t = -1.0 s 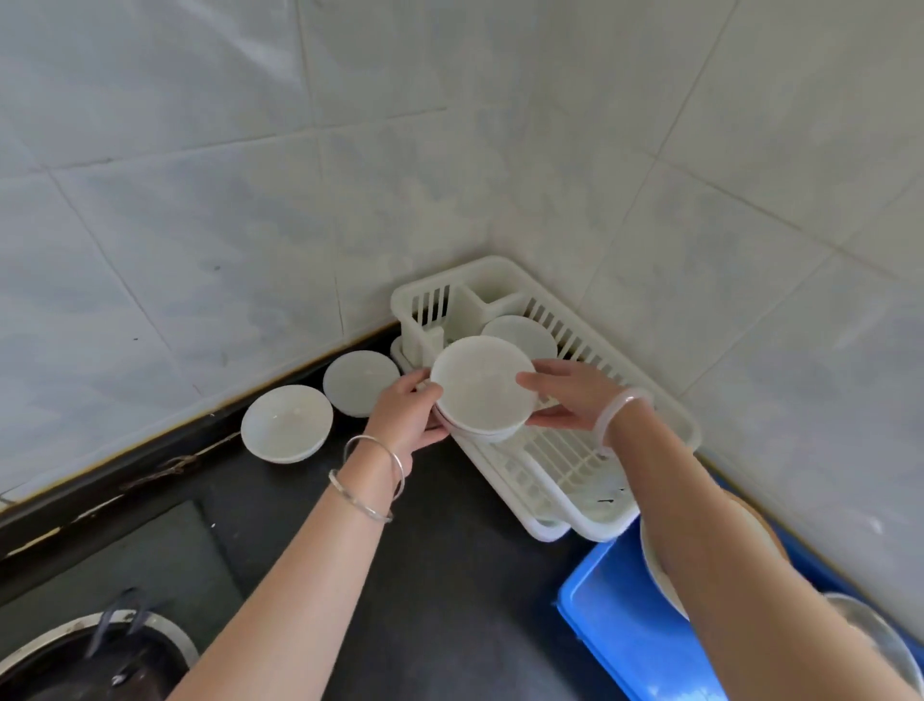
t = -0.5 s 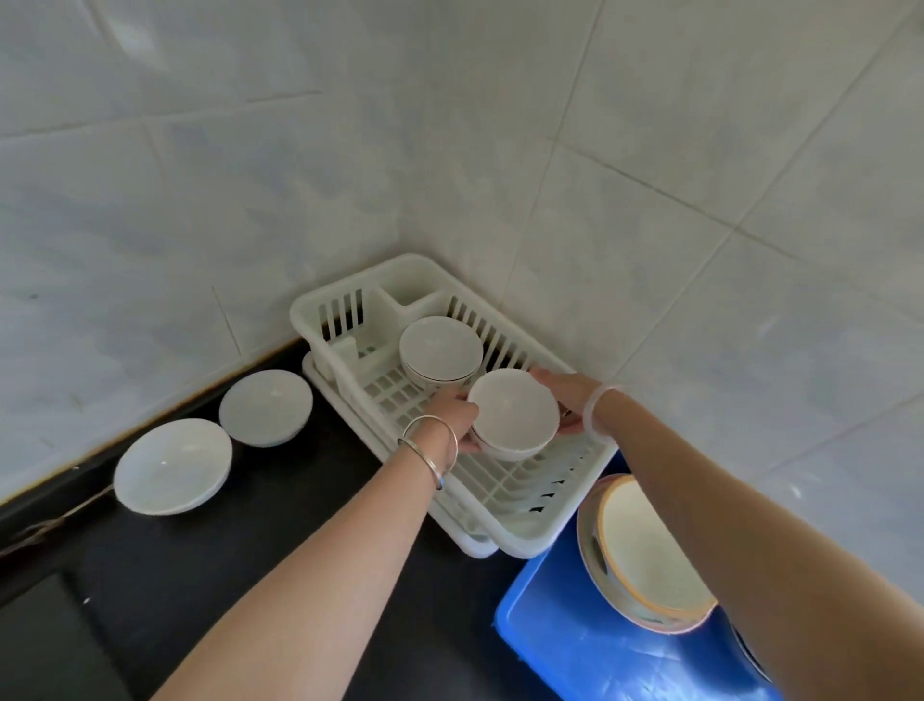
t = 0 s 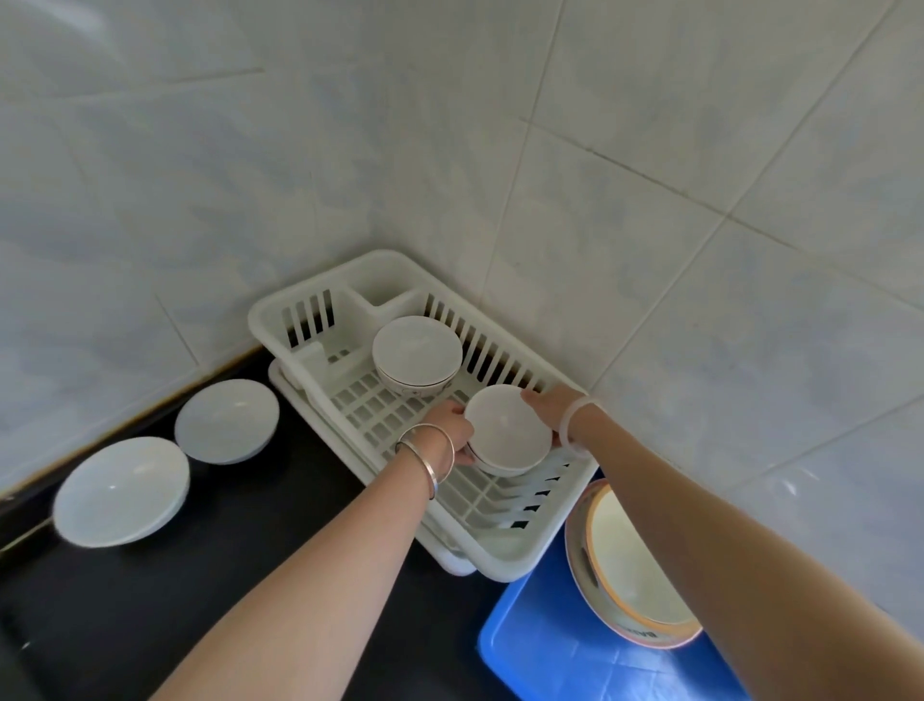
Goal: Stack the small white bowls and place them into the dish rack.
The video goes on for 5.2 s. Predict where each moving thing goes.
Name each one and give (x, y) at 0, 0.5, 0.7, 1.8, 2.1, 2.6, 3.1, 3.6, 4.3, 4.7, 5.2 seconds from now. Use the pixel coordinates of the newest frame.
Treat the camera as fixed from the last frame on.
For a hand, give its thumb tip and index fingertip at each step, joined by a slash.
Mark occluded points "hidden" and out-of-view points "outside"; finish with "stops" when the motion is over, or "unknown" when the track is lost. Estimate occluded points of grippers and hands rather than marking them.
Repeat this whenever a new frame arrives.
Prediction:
small white bowl: (227, 421) (227, 421) (227, 421) (227, 421) (227, 422) (141, 429) (111, 483) (131, 476) (395, 375) (420, 417) (417, 425)
small white bowl: (121, 491) (121, 491) (121, 491) (121, 491) (131, 490) (126, 498) (132, 497) (137, 487) (400, 388) (421, 429) (418, 435)
left hand: (464, 435)/(472, 414) (473, 435)/(480, 416) (475, 434)/(482, 417) (111, 532)/(59, 506) (99, 537)/(61, 507) (87, 530)/(80, 501) (66, 515)/(61, 506) (74, 503)/(73, 486) (347, 381)/(351, 365) (376, 408)/(385, 396) (378, 412)/(384, 407)
right hand: (520, 386)/(530, 418) (539, 402)/(543, 420) (541, 399)/(542, 415) (252, 444)/(272, 445) (258, 434)/(266, 438) (204, 424)/(194, 435) (170, 464)/(171, 477) (184, 463)/(181, 451) (440, 392)/(443, 382) (453, 441)/(453, 438) (449, 449)/(447, 445)

